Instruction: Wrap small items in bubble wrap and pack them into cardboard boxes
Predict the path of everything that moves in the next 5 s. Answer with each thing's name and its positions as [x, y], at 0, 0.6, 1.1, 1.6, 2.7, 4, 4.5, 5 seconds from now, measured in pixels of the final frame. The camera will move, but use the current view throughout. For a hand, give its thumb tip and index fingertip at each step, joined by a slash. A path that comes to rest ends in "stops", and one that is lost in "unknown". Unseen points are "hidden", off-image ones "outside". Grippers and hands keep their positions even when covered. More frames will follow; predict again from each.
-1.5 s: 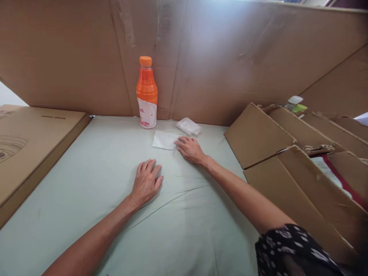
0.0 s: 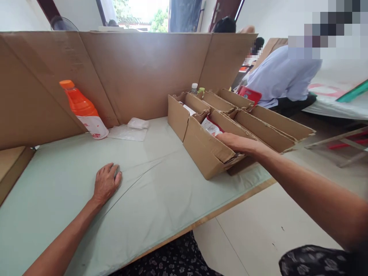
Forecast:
wide folded bubble wrap strip: hidden hidden hidden hidden [210, 108] [137, 121] stops
small folded bubble wrap piece: hidden [224, 107] [130, 110] [132, 114] [133, 121] hidden hidden hidden
small folded bubble wrap piece: hidden hidden hidden hidden hidden [241, 126] [172, 129] [128, 130]
left hand: [118, 172]/[118, 166] [152, 159]/[149, 141] [127, 119]/[127, 113] [140, 127]/[141, 123] [137, 125]/[132, 120] [146, 129]/[146, 124] unknown

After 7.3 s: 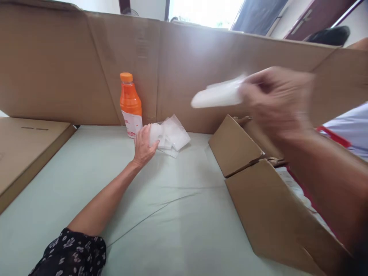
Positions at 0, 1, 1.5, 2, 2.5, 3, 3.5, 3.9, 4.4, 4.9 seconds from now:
cardboard box with snack bags: [287, 215] [287, 215] [283, 212] outside [155, 210] [92, 151] [99, 149] [117, 138] [120, 136] [117, 138]
long bubble wrap strip: [221, 94] [148, 133] [154, 134] [154, 134] [154, 134] [154, 134] [154, 134] [154, 134] [175, 134] [134, 210]
small folded bubble wrap piece: [155, 134] [140, 138] [140, 138] [140, 138] [140, 138] [140, 138] [140, 138] hidden hidden hidden
left hand: [157, 141]/[150, 127] [146, 153]/[147, 148] [147, 159]/[149, 149] [120, 274]/[123, 225] [117, 245]/[116, 214] [82, 176]/[75, 172] [93, 174]/[82, 168] [109, 158]/[100, 153] [110, 158]/[104, 155] [126, 220]/[134, 203]
right hand: [234, 88]/[230, 88] [149, 147]/[149, 140] [302, 224]/[309, 219] unknown

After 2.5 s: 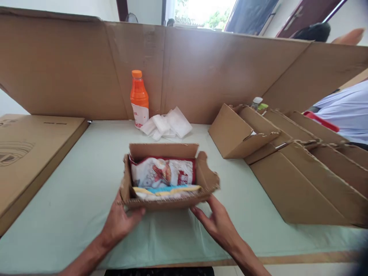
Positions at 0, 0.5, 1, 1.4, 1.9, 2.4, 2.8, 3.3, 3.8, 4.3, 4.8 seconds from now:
cardboard box with snack bags: [168, 180] [111, 137] [117, 136] [131, 126] stops
long bubble wrap strip: [161, 124] [161, 124] [161, 124] [161, 124] [181, 122] [151, 180] [144, 190] [151, 196] [168, 180] [158, 190] [158, 190]
left hand: [141, 203]/[136, 183] [104, 158]/[97, 155] [112, 157]/[102, 153] [125, 144]/[116, 140] [125, 144]/[119, 143] [148, 182]/[150, 175] [149, 193]/[136, 176] [117, 194]/[131, 181] [129, 199]/[128, 190] [117, 212]/[119, 200] [125, 177]/[131, 167]
right hand: [195, 204]/[193, 196] [153, 141]/[147, 134] [163, 138]/[160, 136] [160, 137]/[156, 131] [183, 124]/[181, 124] [158, 175]/[155, 173] [155, 222]/[155, 180] [167, 195]/[163, 192] [193, 158]/[191, 157] [184, 157]/[183, 151] [172, 149]/[168, 144]

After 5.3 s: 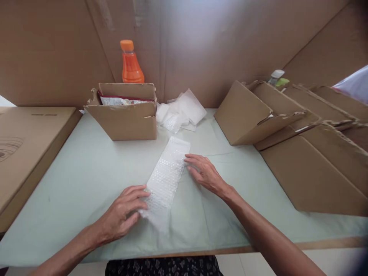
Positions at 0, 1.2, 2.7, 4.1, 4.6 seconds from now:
cardboard box with snack bags: [127, 113] [127, 113] [127, 113] [130, 111] [139, 141]
long bubble wrap strip: [167, 181] [168, 175] [167, 194] hidden [142, 148]
left hand: [137, 205]/[148, 208] [154, 190]/[159, 176] [163, 199]/[162, 175] [108, 125]/[99, 116] [129, 187]/[96, 161]
right hand: [189, 165]/[182, 161] [175, 202]/[169, 195] [172, 201]/[164, 185] [159, 124]/[157, 115] [164, 138]/[165, 129]

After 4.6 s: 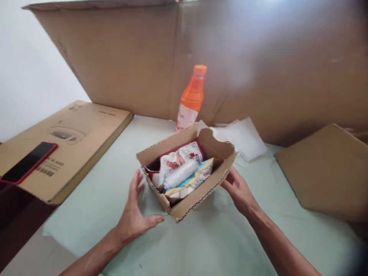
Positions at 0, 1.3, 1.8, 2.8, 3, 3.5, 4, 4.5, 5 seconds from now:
cardboard box with snack bags: [185, 170] [111, 109] stops
cardboard box with white carton: [322, 172] [322, 172] [365, 183] [277, 224] [199, 165] [178, 134] [176, 133] [180, 134] [187, 130]
wide folded bubble wrap strip: [248, 140] [248, 140] [248, 140] [248, 140] [248, 140] [249, 140] [280, 144] [240, 219] [240, 219]
left hand: [163, 218]/[138, 175] [134, 158]/[124, 141] [157, 196]/[153, 180] [229, 240]/[216, 198] [181, 182]/[171, 163] [167, 152]/[159, 143] [165, 152]/[157, 141] [162, 153]/[154, 140] [167, 145]/[161, 139]
right hand: [213, 175]/[212, 161] [139, 169]/[138, 163] [336, 172]/[353, 153] outside/[320, 267] [258, 209]/[234, 189] [242, 152]/[239, 147] [289, 164]/[286, 160] [294, 247]/[277, 233] [203, 157]/[204, 141]

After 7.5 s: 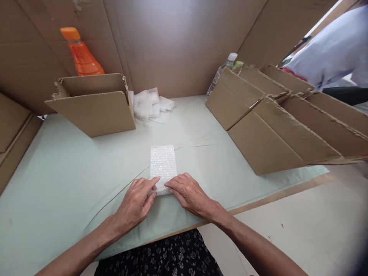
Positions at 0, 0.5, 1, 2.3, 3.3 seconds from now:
cardboard box with white carton: [95, 105] [95, 105] [95, 105] [95, 105] [89, 98]
wide folded bubble wrap strip: [163, 169] [163, 166] [167, 167] [152, 145] [111, 84]
left hand: [152, 191]/[161, 178] [153, 184]/[159, 171] [157, 171]/[154, 161] [79, 111]/[66, 86] [74, 110]/[79, 104]
right hand: [170, 186]/[164, 185] [173, 182]/[167, 178] [177, 182]/[172, 175] [154, 147]/[160, 155] [112, 73]/[118, 78]

